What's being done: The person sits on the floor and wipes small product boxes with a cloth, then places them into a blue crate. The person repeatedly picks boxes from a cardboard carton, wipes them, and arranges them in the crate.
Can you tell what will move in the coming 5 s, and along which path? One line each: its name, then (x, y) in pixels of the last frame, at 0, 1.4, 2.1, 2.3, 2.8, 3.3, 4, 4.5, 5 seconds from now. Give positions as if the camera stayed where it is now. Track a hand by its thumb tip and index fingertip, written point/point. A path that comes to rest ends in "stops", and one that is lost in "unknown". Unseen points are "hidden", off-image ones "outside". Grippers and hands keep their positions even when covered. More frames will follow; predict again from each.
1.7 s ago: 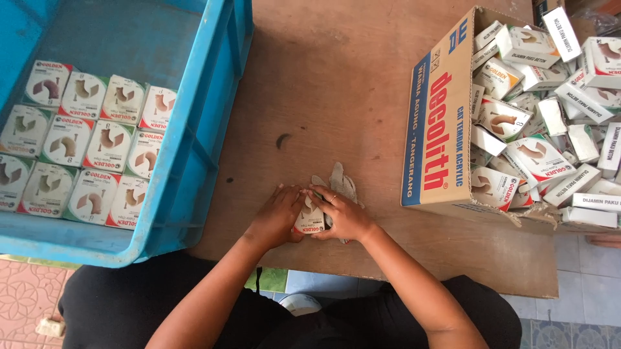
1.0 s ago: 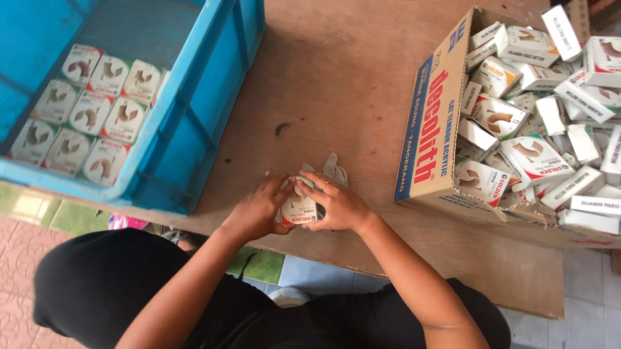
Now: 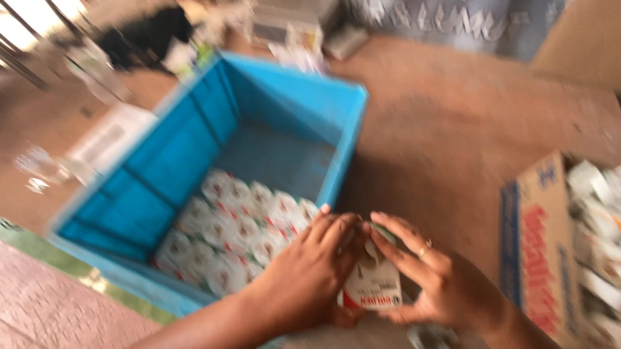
small white Golden cable clip box: (371, 276) (242, 270) (247, 281) (248, 285) (251, 291) (248, 286) stops
left hand: (358, 316)/(368, 223) (232, 276)/(248, 240) (228, 293)/(243, 266) (230, 290)/(244, 267) (239, 291)/(253, 275) (238, 285)/(243, 275) (227, 263)/(244, 228) (264, 272)/(248, 194) outside/(445, 295)
right hand: (376, 312)/(373, 233) (250, 282)/(243, 223) (254, 289)/(238, 243) (258, 286)/(242, 246) (262, 279)/(248, 246) (261, 278)/(250, 243) (231, 230)/(212, 202) (262, 271)/(253, 195) outside/(447, 295)

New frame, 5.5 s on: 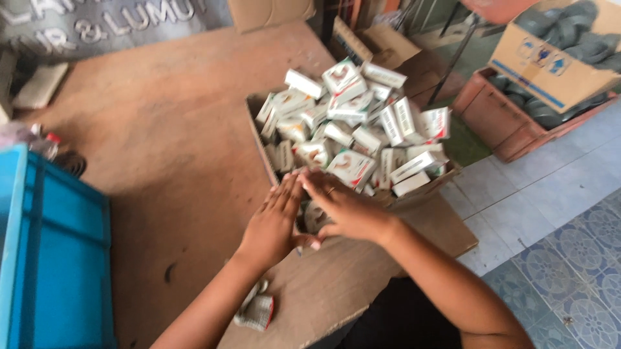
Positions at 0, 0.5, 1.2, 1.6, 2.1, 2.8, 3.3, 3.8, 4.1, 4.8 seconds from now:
small white Golden cable clip box: (351, 169) (351, 169) (351, 172) (353, 175) (267, 228) (200, 334) (199, 326) stops
gray-white cloth work glove: (255, 307) (255, 307) (255, 307) (255, 307) (255, 307) (255, 307) (238, 285) (231, 292) (226, 301) (227, 306)
left hand: (318, 247)/(301, 181) (368, 195)/(333, 148) (369, 189)/(338, 157) (357, 198)/(341, 152) (269, 259)/(254, 200) outside/(190, 314) outside/(184, 312) outside/(190, 309) stops
right hand: (320, 241)/(299, 174) (373, 189)/(337, 144) (370, 187)/(333, 152) (368, 196)/(336, 142) (285, 258)/(243, 189) outside/(181, 310) (224, 304)/(212, 292) (221, 313)/(205, 315) outside/(198, 322) outside/(198, 326)

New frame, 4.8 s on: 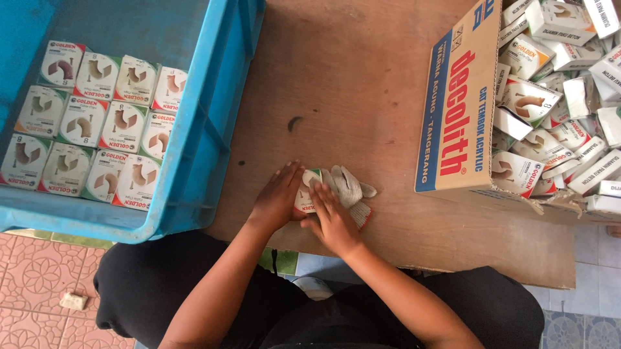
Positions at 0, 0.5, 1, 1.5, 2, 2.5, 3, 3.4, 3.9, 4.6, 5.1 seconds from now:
right hand: (297, 224)/(308, 190) (302, 229)/(307, 199) (302, 229)/(310, 199) (300, 223)/(310, 193) (304, 231)/(307, 205) (300, 211)/(308, 185) (306, 210)/(314, 184) (299, 219)/(307, 192) (302, 202)/(314, 175) (297, 225)/(305, 196) (298, 212)/(309, 185)

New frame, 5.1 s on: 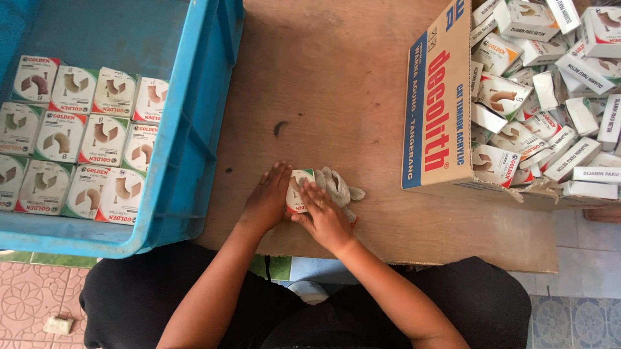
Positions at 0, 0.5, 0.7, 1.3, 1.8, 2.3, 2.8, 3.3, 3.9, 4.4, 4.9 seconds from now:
right hand: (290, 217)/(298, 188) (287, 219)/(300, 188) (285, 211)/(301, 182) (281, 234)/(293, 200) (286, 226)/(296, 195) (289, 213)/(303, 183) (285, 210)/(298, 181) (282, 230)/(294, 193) (290, 239)/(296, 203) (284, 218)/(292, 183) (276, 226)/(281, 190)

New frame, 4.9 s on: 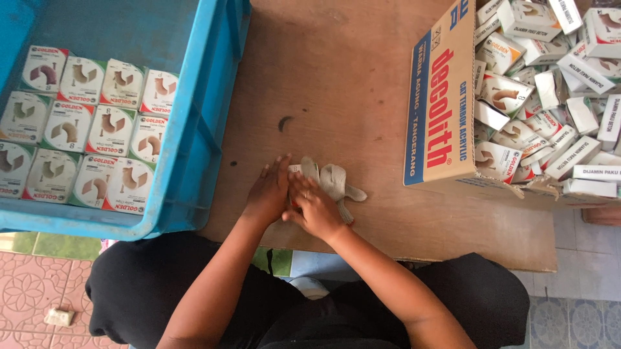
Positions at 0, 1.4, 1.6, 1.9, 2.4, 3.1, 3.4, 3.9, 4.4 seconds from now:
left hand: (288, 204)/(287, 157) (291, 213)/(293, 161) (294, 216)/(293, 161) (297, 215)/(293, 161) (295, 212)/(288, 158) (297, 212)/(292, 160) (297, 213)/(292, 159) (294, 211)/(291, 159) (300, 214)/(295, 161)
right hand: (279, 218)/(285, 183) (287, 239)/(290, 204) (296, 222)/(299, 193) (293, 223)/(292, 193) (283, 202)/(291, 170) (288, 200)/(297, 169) (290, 200)/(299, 169) (281, 223)/(286, 185) (301, 196)/(310, 167)

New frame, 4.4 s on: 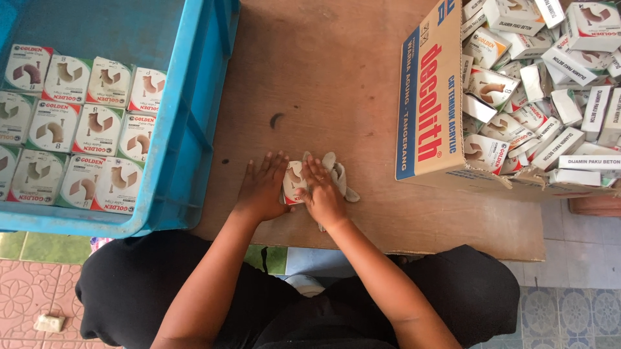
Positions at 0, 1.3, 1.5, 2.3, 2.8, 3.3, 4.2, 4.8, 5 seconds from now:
gray-white cloth work glove: (334, 180) (332, 187) (332, 183) (331, 182) (329, 181) (328, 192) (329, 179) (330, 181) (332, 185)
right hand: (294, 192)/(302, 163) (299, 234)/(298, 198) (292, 204)/(297, 173) (280, 212)/(285, 177) (275, 201)/(281, 169) (300, 206)/(299, 175) (275, 211)/(282, 173) (277, 213)/(285, 178) (292, 193)/(301, 166)

